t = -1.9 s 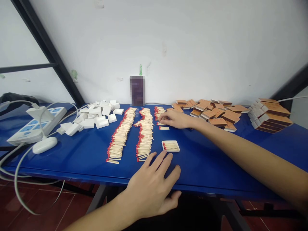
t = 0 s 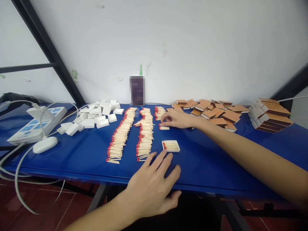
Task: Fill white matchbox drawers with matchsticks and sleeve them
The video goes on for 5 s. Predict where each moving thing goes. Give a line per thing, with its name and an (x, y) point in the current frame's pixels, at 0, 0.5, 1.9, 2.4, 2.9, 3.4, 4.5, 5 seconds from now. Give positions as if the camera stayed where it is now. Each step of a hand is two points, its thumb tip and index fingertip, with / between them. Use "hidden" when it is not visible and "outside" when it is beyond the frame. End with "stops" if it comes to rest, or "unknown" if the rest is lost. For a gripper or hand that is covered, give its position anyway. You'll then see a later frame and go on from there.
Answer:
small bunch of red-tipped matchsticks: (164, 128) (164, 127) (164, 127) (164, 127) (165, 127) (165, 127) (167, 139) (167, 142)
right hand: (161, 125)/(163, 126) (163, 131)/(164, 127) (164, 130)/(165, 130) (165, 130)/(166, 130) (165, 129)/(167, 131) (167, 129)/(167, 130) (172, 141)/(169, 141) (170, 145)/(178, 147)

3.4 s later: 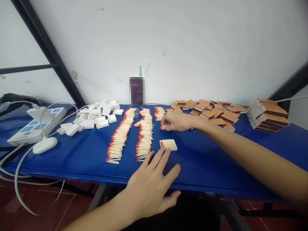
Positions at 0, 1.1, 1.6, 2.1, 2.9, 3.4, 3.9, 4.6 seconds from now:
small bunch of red-tipped matchsticks: (164, 127) (167, 139) (167, 142) (167, 143) (167, 144) hidden hidden hidden
right hand: (166, 129)/(166, 130) (171, 141)/(168, 141) (169, 145)/(177, 147) unknown

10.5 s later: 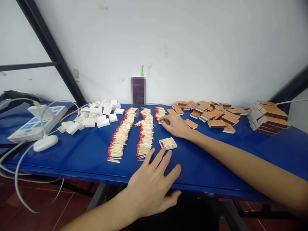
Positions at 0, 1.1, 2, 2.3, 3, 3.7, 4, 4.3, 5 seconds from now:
small bunch of red-tipped matchsticks: (163, 123) (163, 123) (162, 123) (163, 124) (165, 131) (166, 131) (167, 132) (169, 134) (170, 135)
right hand: (164, 122)/(159, 122) (164, 121)/(160, 121) (164, 121)/(160, 122) (162, 122)/(160, 124) (164, 129)/(165, 132) (165, 131)/(165, 131) (165, 132)/(166, 133) (168, 135)/(168, 136) (170, 134)/(168, 137)

